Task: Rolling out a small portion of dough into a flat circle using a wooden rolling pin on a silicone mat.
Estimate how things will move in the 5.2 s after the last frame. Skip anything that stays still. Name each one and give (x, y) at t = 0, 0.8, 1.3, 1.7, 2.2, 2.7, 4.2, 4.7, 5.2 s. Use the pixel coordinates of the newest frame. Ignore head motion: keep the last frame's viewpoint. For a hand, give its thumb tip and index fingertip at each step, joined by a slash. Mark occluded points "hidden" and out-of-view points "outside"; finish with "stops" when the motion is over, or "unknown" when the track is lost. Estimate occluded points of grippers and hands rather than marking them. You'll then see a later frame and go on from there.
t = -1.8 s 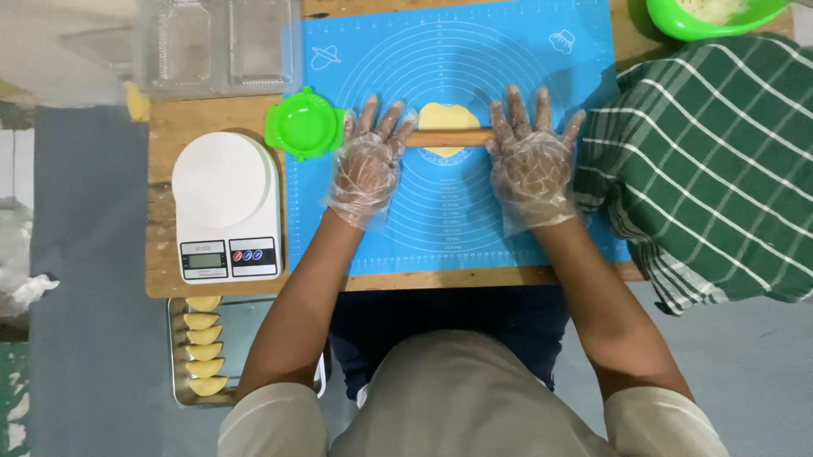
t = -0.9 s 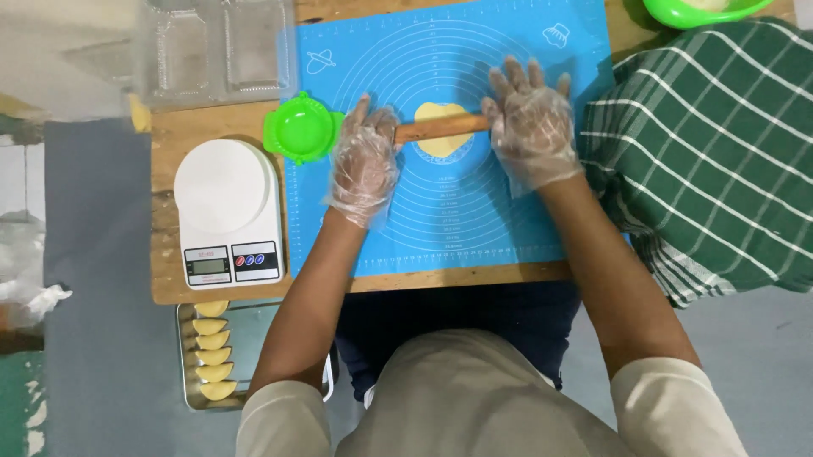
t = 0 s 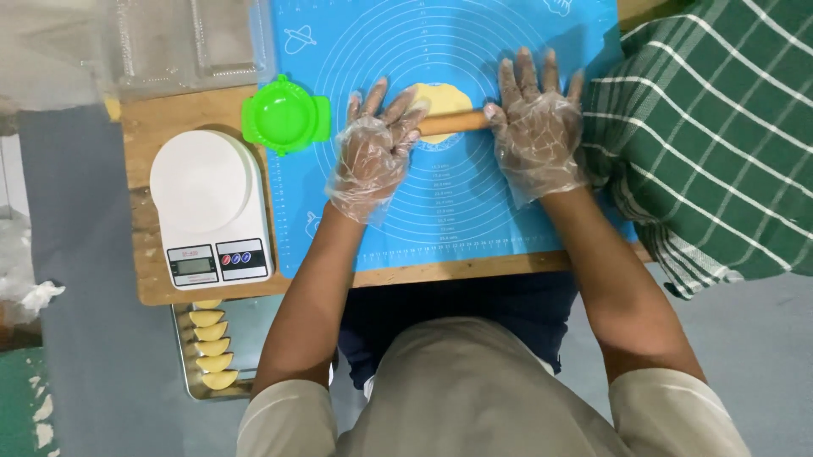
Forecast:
wooden rolling pin: (457, 122) (459, 143) (444, 119) (433, 102) (431, 93) (438, 115) (455, 110) (462, 126) (468, 141)
left hand: (413, 128)/(426, 106) (408, 152)/(405, 127) (399, 117)/(372, 76) (369, 76)/(344, 35) (378, 58)/(356, 10) (399, 122)/(385, 74) (417, 113)/(428, 79) (418, 123)/(437, 101) (413, 144)/(431, 119)
right hand: (489, 109)/(503, 57) (500, 144)/(510, 103) (474, 98)/(478, 49) (459, 58)/(470, 9) (457, 37)/outside (459, 85)/(468, 33) (482, 81)/(486, 33) (488, 126)/(505, 76) (483, 162)/(507, 112)

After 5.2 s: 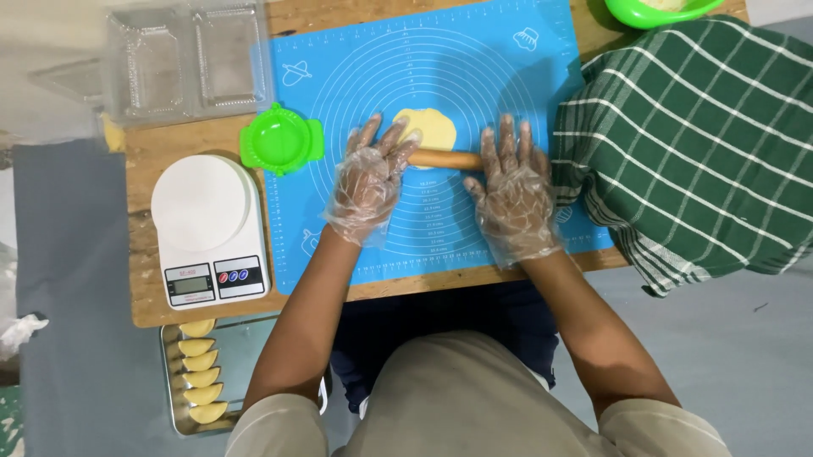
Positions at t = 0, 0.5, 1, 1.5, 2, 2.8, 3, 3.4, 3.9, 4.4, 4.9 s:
wooden rolling pin: (453, 160) (450, 148) (456, 119) (454, 103) (448, 94) (439, 129) (432, 118) (427, 107) (427, 97) (430, 92) (441, 136)
left hand: (403, 165)/(418, 142) (411, 154)/(403, 136) (425, 94)/(414, 52) (413, 75)/(407, 36) (417, 103)/(428, 83) (404, 123)/(385, 80) (395, 92)/(372, 52) (383, 67)/(365, 23) (381, 41)/outside (398, 106)/(382, 92) (413, 144)/(405, 117)
right hand: (468, 178)/(487, 133) (472, 152)/(489, 112) (473, 92)/(488, 46) (454, 58)/(472, 14) (467, 28)/outside (456, 88)/(471, 44) (449, 71)/(466, 29) (445, 53)/(466, 8) (449, 30)/outside (463, 4)/outside (466, 124)/(481, 92)

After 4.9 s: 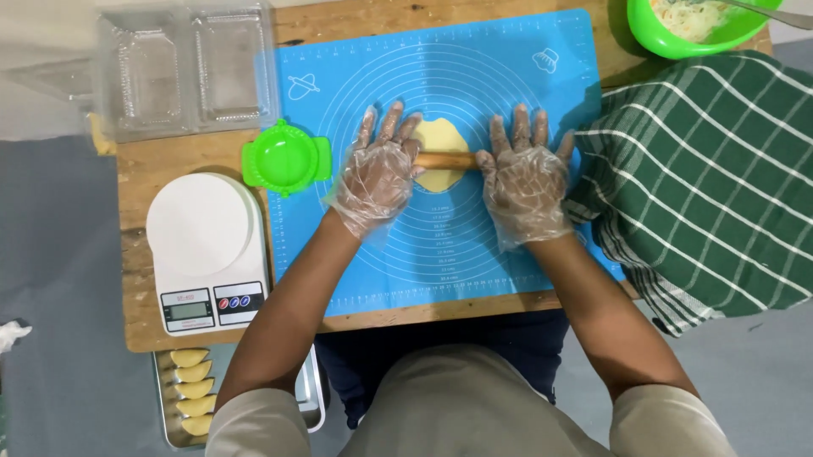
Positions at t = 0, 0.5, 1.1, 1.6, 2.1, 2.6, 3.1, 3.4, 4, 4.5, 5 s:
wooden rolling pin: (455, 161) (463, 130) (462, 113) (458, 101) (460, 117) (468, 147) (479, 176) (478, 190) (454, 158) (449, 145) (442, 164)
left hand: (425, 169)/(417, 139) (439, 100)/(434, 53) (430, 74)/(421, 31) (411, 61)/(423, 71) (430, 132)/(411, 115) (436, 155)/(447, 122) (432, 183)/(444, 152) (424, 193)/(430, 165) (396, 152)/(394, 129) (415, 124)/(417, 89) (394, 147)/(396, 112)
right hand: (483, 153)/(498, 118) (479, 89)/(503, 43) (469, 52)/outside (489, 19)/outside (491, 39)/outside (496, 118)/(511, 71) (490, 195)/(526, 146) (490, 227)/(523, 179) (489, 158)/(512, 154) (479, 141)/(506, 101) (470, 175)/(478, 129)

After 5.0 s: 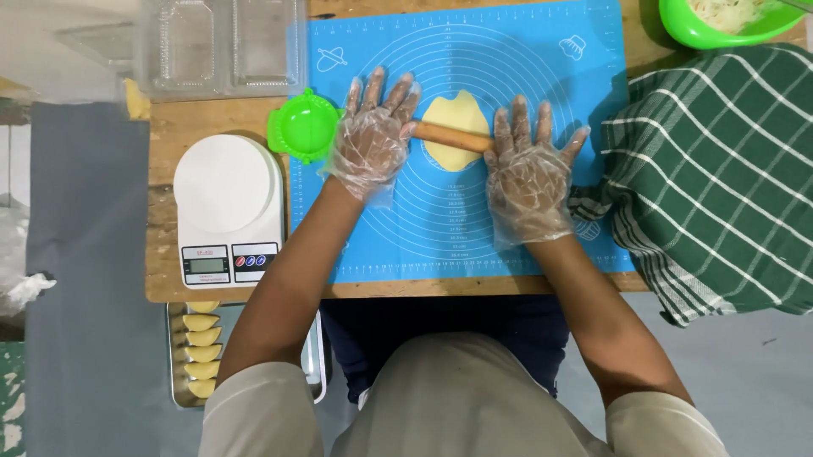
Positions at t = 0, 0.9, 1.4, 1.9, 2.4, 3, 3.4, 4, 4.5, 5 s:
wooden rolling pin: (461, 140) (462, 173) (470, 128) (467, 128) (469, 147) (467, 160) (469, 156) (483, 138) (491, 156) (500, 169)
left hand: (415, 120)/(419, 85) (398, 175)/(400, 147) (402, 118)/(414, 97) (425, 121)/(425, 81) (403, 160)/(412, 126) (400, 190)/(405, 161) (408, 163)/(403, 140) (448, 139)/(450, 102) (444, 153)/(460, 126) (418, 183)/(462, 155)
right hand: (488, 151)/(500, 106) (479, 213)/(483, 168) (499, 139)/(510, 97) (490, 142)/(501, 98) (485, 185)/(492, 136) (486, 193)/(492, 157) (496, 165)/(498, 144) (511, 129)/(525, 81) (494, 176)/(535, 123) (493, 209)/(536, 158)

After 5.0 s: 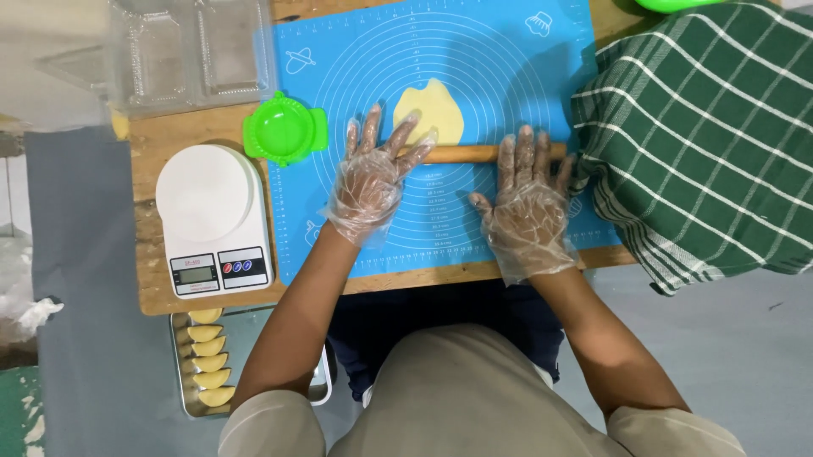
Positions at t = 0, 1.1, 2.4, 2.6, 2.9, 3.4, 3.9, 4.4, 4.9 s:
wooden rolling pin: (473, 154) (535, 101) (530, 101) (530, 101) (530, 101) (522, 82) (508, 101) (457, 164) (464, 133)
flat piece of yellow dough: (428, 118) (428, 128) (436, 134) (431, 134) (424, 100) (426, 133) stops
left hand: (398, 176)/(437, 144) (334, 102)/(355, 95) (419, 129)/(412, 113) (403, 120)/(399, 113) (399, 84)/(400, 77) (403, 150)/(401, 134) (413, 174)/(402, 123) (409, 147)/(396, 97) (430, 91)/(416, 42)
right hand: (470, 195)/(508, 139) (555, 110)/(554, 129) (440, 113)/(438, 99) (447, 113)/(444, 102) (445, 92)/(438, 80) (493, 109)/(487, 90) (509, 120)/(511, 89) (458, 175)/(459, 154) (476, 108)/(499, 62)

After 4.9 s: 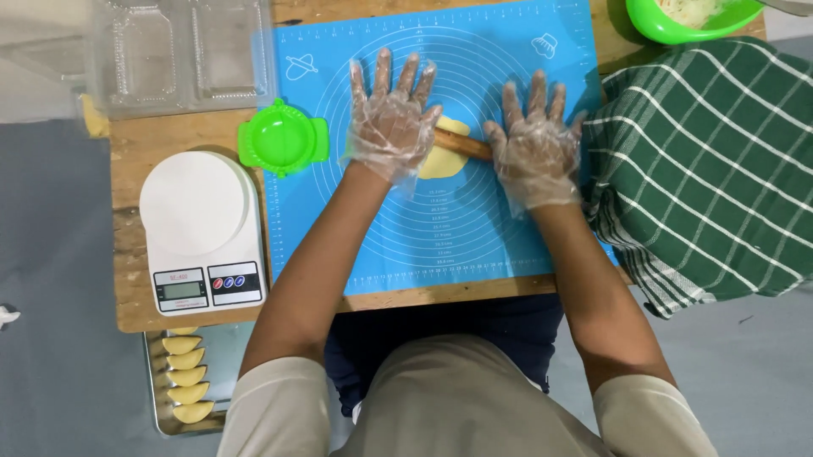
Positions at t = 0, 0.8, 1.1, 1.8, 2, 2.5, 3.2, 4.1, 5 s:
wooden rolling pin: (475, 149) (471, 168) (467, 185) (457, 145) (452, 144) (452, 150) (449, 185) (456, 129) (474, 162)
left hand: (442, 105)/(431, 54) (420, 161)/(429, 115) (412, 190)/(421, 151) (393, 150)/(386, 126) (402, 149)/(387, 118) (405, 145)/(399, 98) (388, 196)/(393, 164) (411, 140)/(407, 107) (416, 174)/(435, 149)
right hand: (488, 124)/(511, 79) (477, 171)/(498, 125) (471, 211)/(488, 159) (480, 161)/(490, 140) (470, 150)/(484, 120) (464, 147)/(483, 100) (465, 221)/(479, 171) (466, 106)/(470, 65) (480, 173)/(501, 125)

